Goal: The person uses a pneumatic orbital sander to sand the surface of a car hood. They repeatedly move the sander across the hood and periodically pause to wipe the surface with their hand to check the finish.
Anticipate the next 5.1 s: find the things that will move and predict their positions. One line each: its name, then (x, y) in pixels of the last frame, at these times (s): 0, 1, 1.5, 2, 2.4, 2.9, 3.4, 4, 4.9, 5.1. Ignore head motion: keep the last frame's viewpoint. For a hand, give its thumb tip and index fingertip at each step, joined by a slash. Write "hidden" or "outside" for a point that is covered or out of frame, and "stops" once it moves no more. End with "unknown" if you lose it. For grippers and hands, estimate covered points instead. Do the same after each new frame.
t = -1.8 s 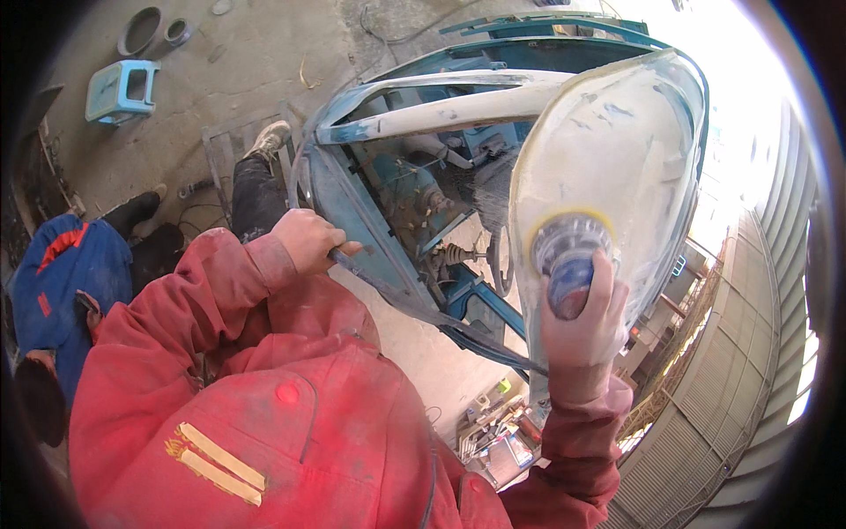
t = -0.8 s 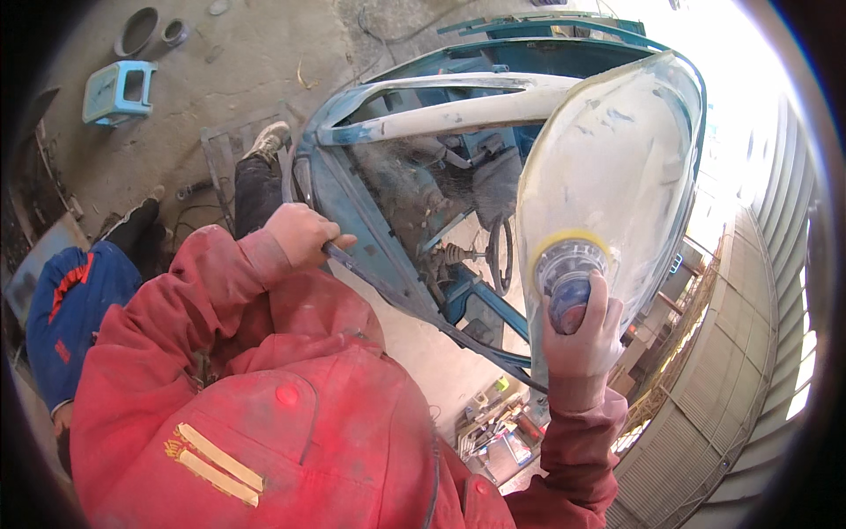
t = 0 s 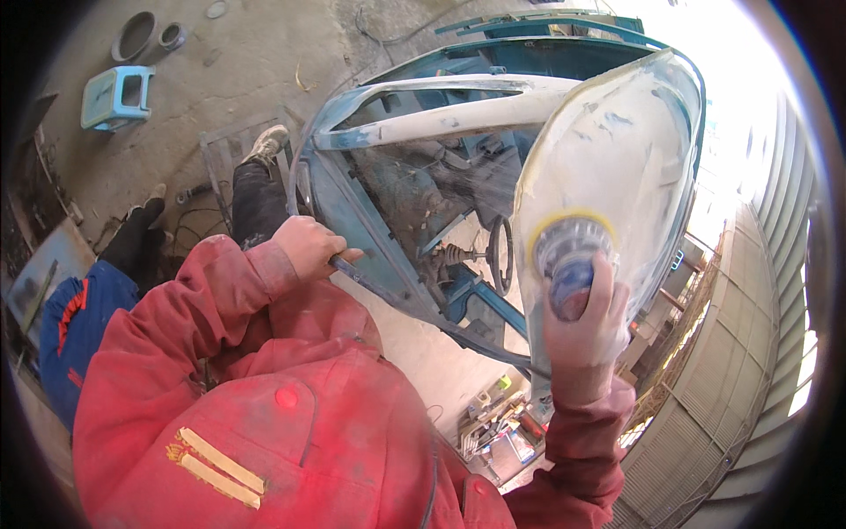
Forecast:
blue pneumatic orbital sander: (572, 259) (572, 263) (571, 256) (567, 309) (569, 269) (571, 237) (567, 300) (548, 377) (497, 405) (502, 395)
black air hose: (407, 309) (403, 297) (413, 303) (424, 322) (412, 304) (412, 299) (410, 304) (390, 343) (365, 298) (374, 312)
left hand: (353, 259)/(325, 257) (341, 244)/(314, 244) (354, 256)/(333, 252) (367, 268)/(351, 264) (344, 252)/(338, 245) (358, 243)/(331, 241) (354, 256)/(335, 250) (345, 273)/(318, 264) (330, 245)/(341, 214) (444, 201)/(468, 157)
right hand: (561, 283)/(596, 247) (560, 290)/(597, 255) (566, 289)/(596, 257) (550, 325)/(589, 310) (565, 296)/(593, 267) (560, 261)/(602, 229) (565, 325)/(586, 302) (527, 386)/(581, 394) (488, 415)/(517, 415) (494, 403)/(520, 404)

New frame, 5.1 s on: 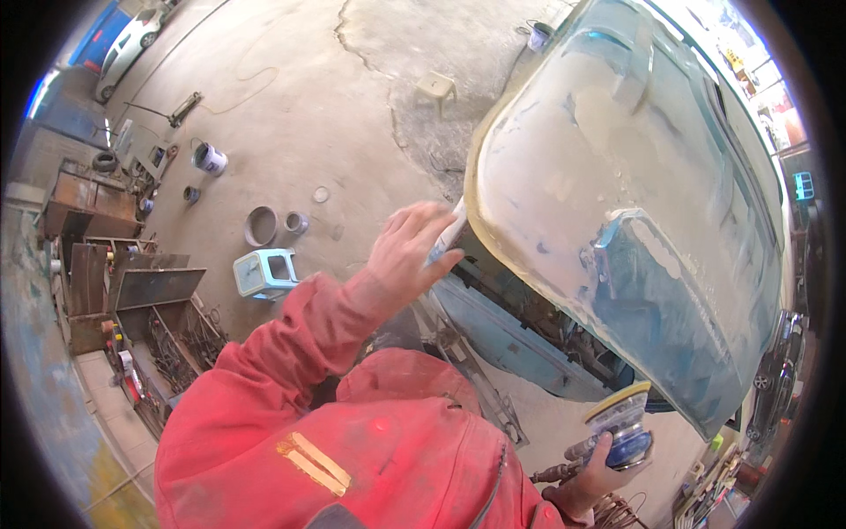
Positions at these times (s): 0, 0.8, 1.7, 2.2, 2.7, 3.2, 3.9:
blue pneumatic orbital sander: (621, 426) (611, 409) (607, 377) (602, 370) (591, 371) (649, 351) (571, 382)
black air hose: (469, 370) (459, 340) (467, 341) (472, 340) (479, 340) (495, 360) (464, 325)
left hand: (453, 257)/(451, 222) (463, 147)/(495, 136) (465, 143)/(501, 141) (459, 169)/(499, 157) (466, 193)/(479, 183) (542, 400)/(560, 379) (479, 355)/(486, 335)
right hand: (610, 437)/(648, 432) (595, 418)/(637, 419) (589, 375)/(640, 393) (581, 371)/(642, 387) (561, 372)/(620, 396) (623, 357)/(671, 367) (574, 401)/(584, 362)

